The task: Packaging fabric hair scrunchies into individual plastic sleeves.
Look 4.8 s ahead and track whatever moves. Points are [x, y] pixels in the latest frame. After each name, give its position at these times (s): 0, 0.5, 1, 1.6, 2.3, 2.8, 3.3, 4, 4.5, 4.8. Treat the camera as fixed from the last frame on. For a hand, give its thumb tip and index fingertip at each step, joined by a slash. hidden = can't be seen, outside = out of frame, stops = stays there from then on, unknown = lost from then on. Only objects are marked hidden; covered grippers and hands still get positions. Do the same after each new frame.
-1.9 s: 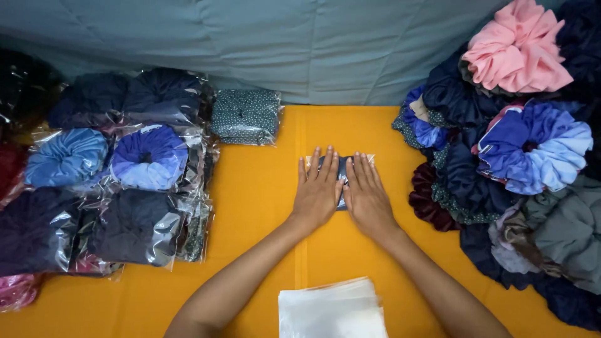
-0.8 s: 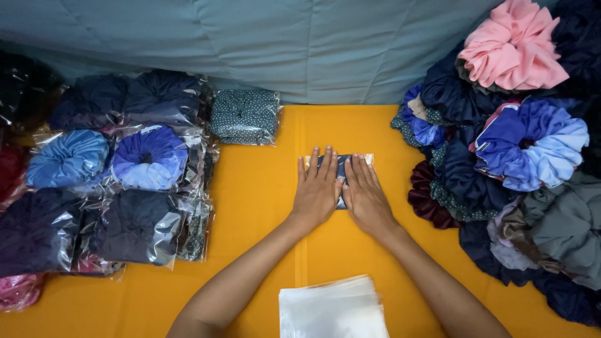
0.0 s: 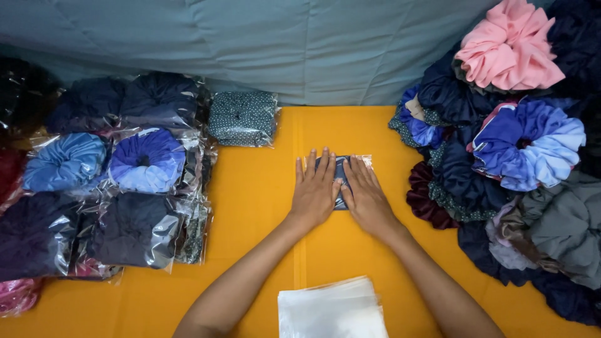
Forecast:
navy scrunchie in clear plastic sleeve: [338, 182] [338, 182] [340, 187] [286, 149] [228, 108] [230, 107] [240, 111] stops
left hand: [340, 179]/[333, 156] [312, 165]/[313, 150] [315, 168]/[309, 161] [252, 121]/[245, 120] [243, 123]/[230, 107] [244, 122]/[231, 105] [268, 125]/[263, 102] [362, 195]/[376, 183] [365, 199]/[378, 190] [367, 199]/[381, 191]
right hand: [345, 187]/[344, 162] [355, 184]/[365, 151] [357, 188]/[368, 161] [301, 150]/[313, 110] [246, 103]/[259, 79] [254, 102]/[271, 81] [317, 145]/[317, 116] unknown

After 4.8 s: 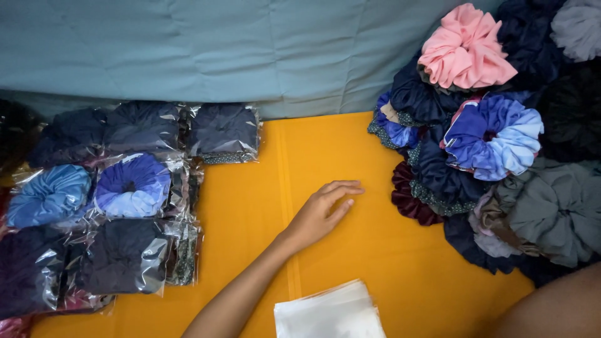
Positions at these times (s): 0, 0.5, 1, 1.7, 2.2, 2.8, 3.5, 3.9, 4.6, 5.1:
navy satin scrunchie: hidden [405, 125] [315, 168] [313, 171] [319, 169] [328, 163] [320, 163] stops
left hand: [349, 204]/[363, 194] [318, 170]/[331, 163] [300, 162]/[289, 153] [297, 173]/[291, 144] [301, 171]/[289, 143] [306, 172]/[297, 146] [319, 199]/[323, 180] [305, 180]/[308, 176] [315, 192]/[314, 180] [316, 193]/[317, 177]

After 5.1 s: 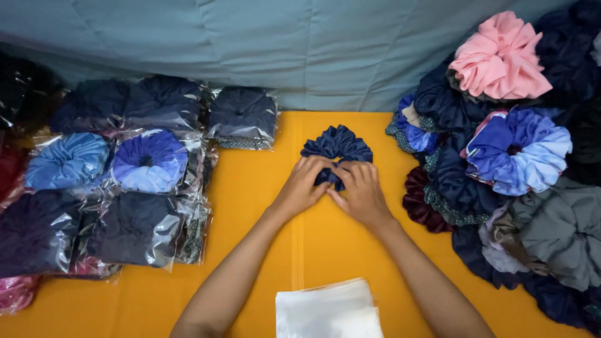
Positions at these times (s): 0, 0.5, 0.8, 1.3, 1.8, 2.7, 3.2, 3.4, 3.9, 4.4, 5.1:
right hand: [333, 189]/[334, 172] [352, 183]/[353, 178] [351, 181]/[346, 177] [334, 188]/[335, 173] [343, 186]/[343, 174] [356, 177]/[354, 173] [347, 180]/[343, 174] [363, 173]/[363, 172] [343, 182]/[340, 172] [351, 180]/[355, 175] [354, 177]/[356, 168]

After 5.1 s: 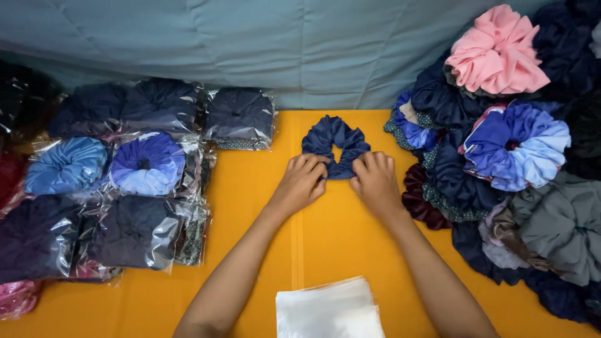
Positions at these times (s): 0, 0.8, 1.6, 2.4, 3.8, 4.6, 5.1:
navy satin scrunchie: [336, 148] [337, 149] [339, 156] [339, 153] [342, 160] stops
right hand: [352, 178]/[354, 169] [355, 180]/[352, 172] [341, 188]/[337, 176] [346, 179]/[347, 178] [343, 185]/[342, 177] [335, 192]/[334, 177] [341, 192]/[336, 175]

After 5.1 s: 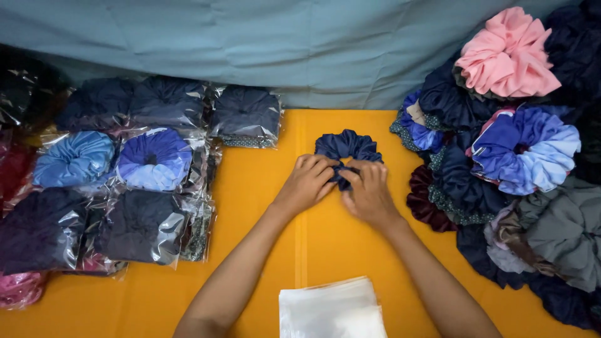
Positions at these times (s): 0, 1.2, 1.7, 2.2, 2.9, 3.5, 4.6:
right hand: [346, 189]/[342, 172] [360, 182]/[348, 174] [363, 176]/[369, 182] [353, 177]/[355, 177] [345, 197]/[342, 183] [353, 184]/[349, 180] [336, 190]/[336, 175]

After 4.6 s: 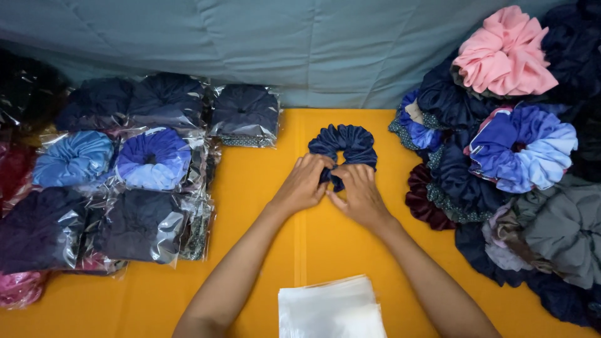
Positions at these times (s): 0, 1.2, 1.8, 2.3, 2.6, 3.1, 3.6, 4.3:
navy satin scrunchie: [342, 156] [342, 150] [342, 149] [346, 148] [345, 145] [343, 144] [334, 152] [340, 168]
right hand: [334, 190]/[333, 175] [336, 185]/[335, 169] [336, 182]/[335, 168] [355, 181]/[350, 175] [343, 180]/[342, 169] [346, 180]/[341, 166] [354, 181]/[347, 168] [353, 185]/[346, 178]

